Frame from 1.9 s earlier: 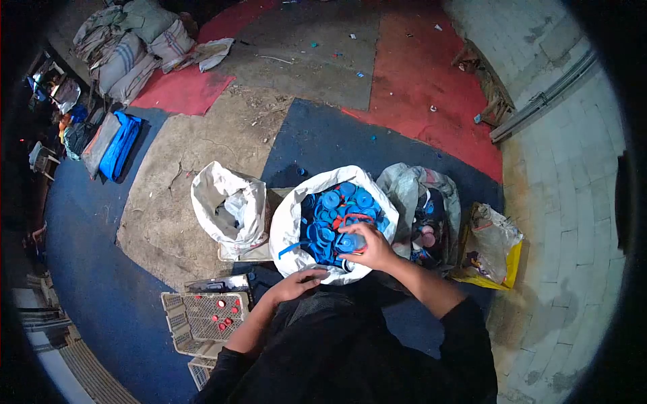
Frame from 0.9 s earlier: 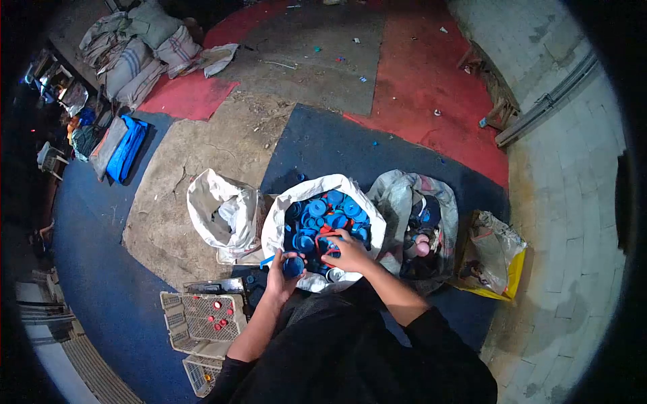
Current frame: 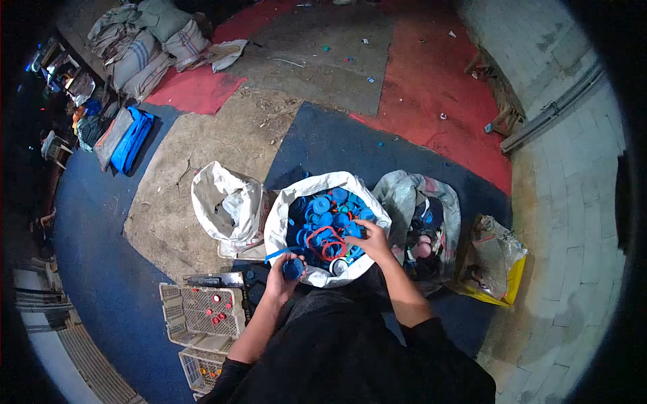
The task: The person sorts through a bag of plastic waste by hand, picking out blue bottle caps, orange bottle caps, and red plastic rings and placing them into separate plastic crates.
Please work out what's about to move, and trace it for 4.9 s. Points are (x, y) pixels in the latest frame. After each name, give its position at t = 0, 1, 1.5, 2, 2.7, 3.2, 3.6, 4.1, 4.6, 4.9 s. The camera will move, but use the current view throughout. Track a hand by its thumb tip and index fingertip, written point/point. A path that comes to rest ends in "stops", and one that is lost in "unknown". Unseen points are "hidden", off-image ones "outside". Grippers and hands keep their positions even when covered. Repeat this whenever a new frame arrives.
stack of large blue caps: (292, 269) (302, 269) (291, 263) (289, 264) (290, 269) (310, 257) (315, 255) (298, 262) (290, 266) (287, 266)
large blue cap: hidden hidden hidden hidden (342, 215) (341, 242) (324, 252) hidden hidden hidden
left hand: (284, 253)/(294, 257) (295, 250)/(306, 250) (281, 246)/(292, 250) (279, 250)/(288, 252) (280, 254)/(292, 256) (294, 241)/(312, 244) (306, 240)/(319, 240) (296, 264)/(298, 251) (274, 260)/(288, 253) (271, 266)/(283, 253)
right hand: (349, 238)/(352, 223) (300, 285)/(305, 272) (332, 262)/(333, 251) (340, 198)/(339, 191) (338, 225)/(343, 205) (352, 246)/(345, 241) (330, 263)/(329, 251) (328, 254)/(326, 244) (317, 209)/(324, 198) (316, 225)/(320, 210)

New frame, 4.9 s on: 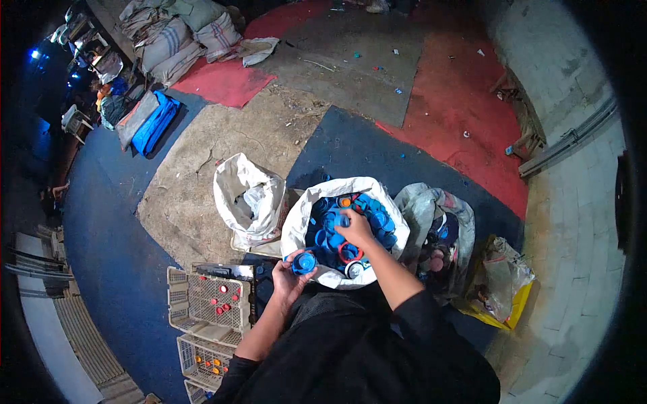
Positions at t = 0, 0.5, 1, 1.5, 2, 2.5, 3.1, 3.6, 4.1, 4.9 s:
stack of large blue caps: (304, 264) (328, 259) (337, 258) (344, 253) (331, 253) (316, 253) (321, 257) (343, 252) (350, 249) (311, 264)
large blue cap: (342, 220) (370, 244) (380, 243) (365, 244) hidden hidden hidden hidden hidden hidden
large blue cap: hidden hidden hidden hidden hidden hidden (367, 235) (371, 242) (359, 247) hidden
left hand: (289, 261)/(302, 251) (315, 257)/(329, 247) (325, 252)/(339, 245) (330, 243)/(346, 240) (327, 251)/(333, 241) (313, 251)/(317, 241) (317, 255)/(323, 246) (338, 250)/(344, 243) (341, 245)/(347, 236) (307, 263)/(312, 254)
right hand: (337, 227)/(342, 213) (368, 250)/(372, 235) (388, 249)/(387, 233) (361, 256)/(364, 250) (348, 256)/(351, 239) (345, 258)/(345, 248) (363, 244)/(371, 230) (382, 245)/(369, 236) (354, 261)/(361, 239) (348, 256)/(347, 251)

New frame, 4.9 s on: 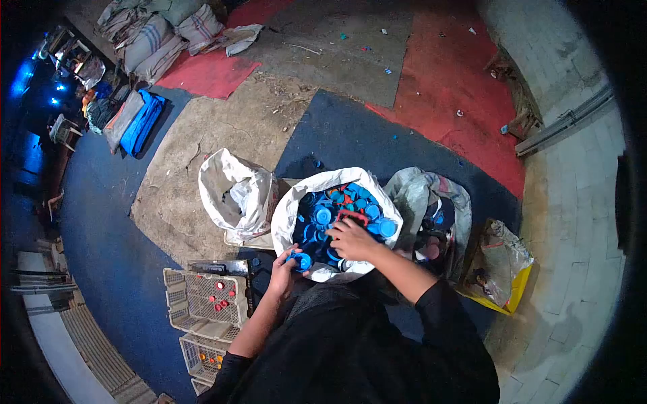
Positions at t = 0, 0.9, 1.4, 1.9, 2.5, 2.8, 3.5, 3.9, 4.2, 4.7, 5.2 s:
stack of large blue caps: (300, 262) (299, 262) (299, 263) (314, 257) (331, 255) (322, 259) (310, 258) (312, 257) (313, 256) (326, 249) (325, 254)
large blue cap: hidden hidden (320, 229) (353, 241) (336, 254) hidden hidden hidden hidden hidden hidden
large blue cap: hidden hidden hidden hidden hidden hidden hidden (355, 230) (358, 240) (352, 242) (329, 251)
left hand: (296, 262)/(300, 251) (293, 263)/(299, 251) (293, 263)/(300, 252) (302, 247)/(314, 245) (325, 247)/(330, 241) (320, 253)/(323, 244) (306, 254)/(310, 246) (307, 253)/(312, 245) (308, 252)/(314, 245) (314, 236)/(327, 237) (321, 250)/(328, 240)
right hand: (338, 251)/(337, 246) (318, 224)/(317, 218) (322, 239)/(323, 221) (359, 246)/(356, 236) (335, 266)/(339, 251) (326, 273)/(326, 249) (357, 240)/(361, 231) (351, 236)/(357, 222) (358, 243)/(362, 233) (352, 256)/(350, 252) (333, 268)/(326, 262)

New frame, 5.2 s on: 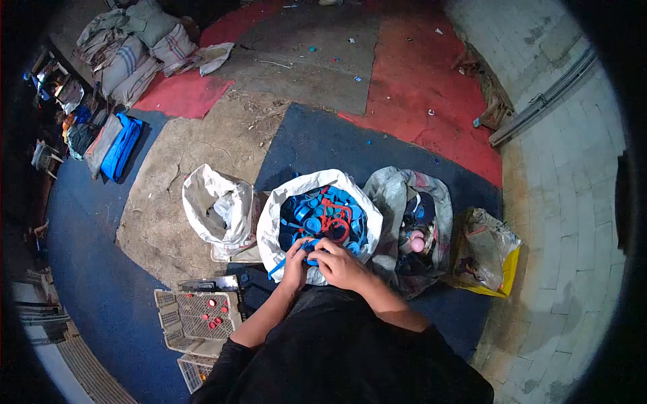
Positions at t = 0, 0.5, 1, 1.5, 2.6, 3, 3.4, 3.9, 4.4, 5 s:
stack of large blue caps: (311, 252) (299, 265) (291, 270) (290, 271) (283, 266) (284, 267) (288, 266) (301, 257) (324, 247) (342, 246)
large blue cap: hidden hidden hidden hidden hidden hidden (326, 245) (336, 233) (347, 232) (354, 243)
left hand: (308, 250)/(313, 240) (295, 265)/(301, 252) (286, 267)/(294, 258) (285, 269)/(295, 259) (274, 263)/(283, 254) (276, 265)/(285, 255) (281, 264)/(290, 253) (299, 256)/(304, 248) (318, 246)/(321, 238) (331, 253)/(332, 237)
right hand: (321, 264)/(313, 259) (320, 261)/(318, 249) (326, 243)/(320, 236) (311, 260)/(308, 251) (302, 231)/(309, 220) (305, 236)/(310, 222) (327, 254)/(329, 239) (339, 242)/(340, 222) (363, 230)/(347, 227) (348, 251)/(351, 233)

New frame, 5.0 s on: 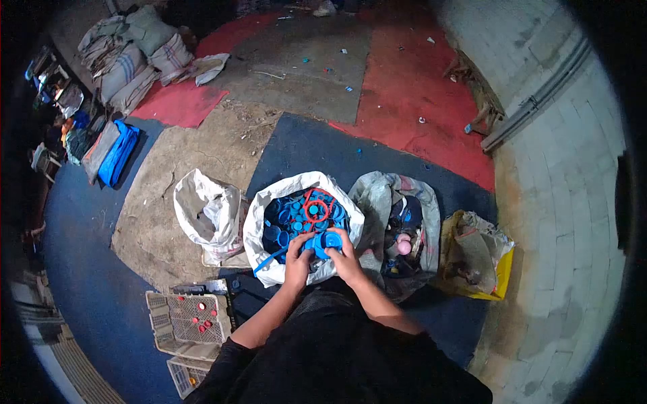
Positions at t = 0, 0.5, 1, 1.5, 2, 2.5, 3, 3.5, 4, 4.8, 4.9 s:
stack of large blue caps: (321, 244) (315, 264) (281, 347) outside outside outside outside outside stops
large blue cap: (333, 240) (326, 259) (274, 374) outside outside outside outside hidden hidden hidden hidden
left hand: (311, 251)/(312, 236) (319, 281)/(303, 272) (280, 397)/(271, 393) outside outside outside outside outside outside (268, 395)/(270, 395) (266, 390)/(268, 390)
right hand: (326, 249)/(330, 231) (319, 264)/(316, 255) (273, 380)/(270, 375) outside outside outside outside outside outside (354, 354)/(355, 350) (345, 350)/(346, 343)

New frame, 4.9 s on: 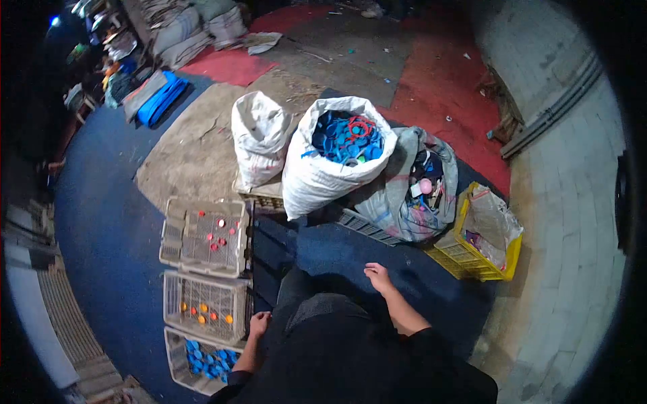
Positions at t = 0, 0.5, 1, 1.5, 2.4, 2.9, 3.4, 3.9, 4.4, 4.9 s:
small blue bottle cap: hidden hidden hidden hidden (355, 129) (345, 115) (310, 146) (308, 149) (311, 146) (311, 144)
left hand: (269, 310)/(270, 314) (283, 181)/(285, 181) (325, 166)/(327, 157) (327, 164)/(328, 156) (324, 161)/(326, 155) (320, 118)/(333, 128) (304, 130)/(319, 141) (302, 134)/(316, 141) (307, 132)/(319, 140) (308, 129)/(320, 139)
right hand: (364, 270)/(365, 265) (346, 163)/(351, 151) (338, 150)/(348, 155) (347, 141)/(344, 132) (359, 131)/(360, 126) (343, 122)/(347, 111) (348, 157)/(354, 161) (342, 146)/(341, 143) (354, 153)/(350, 150) (354, 145)/(357, 142)

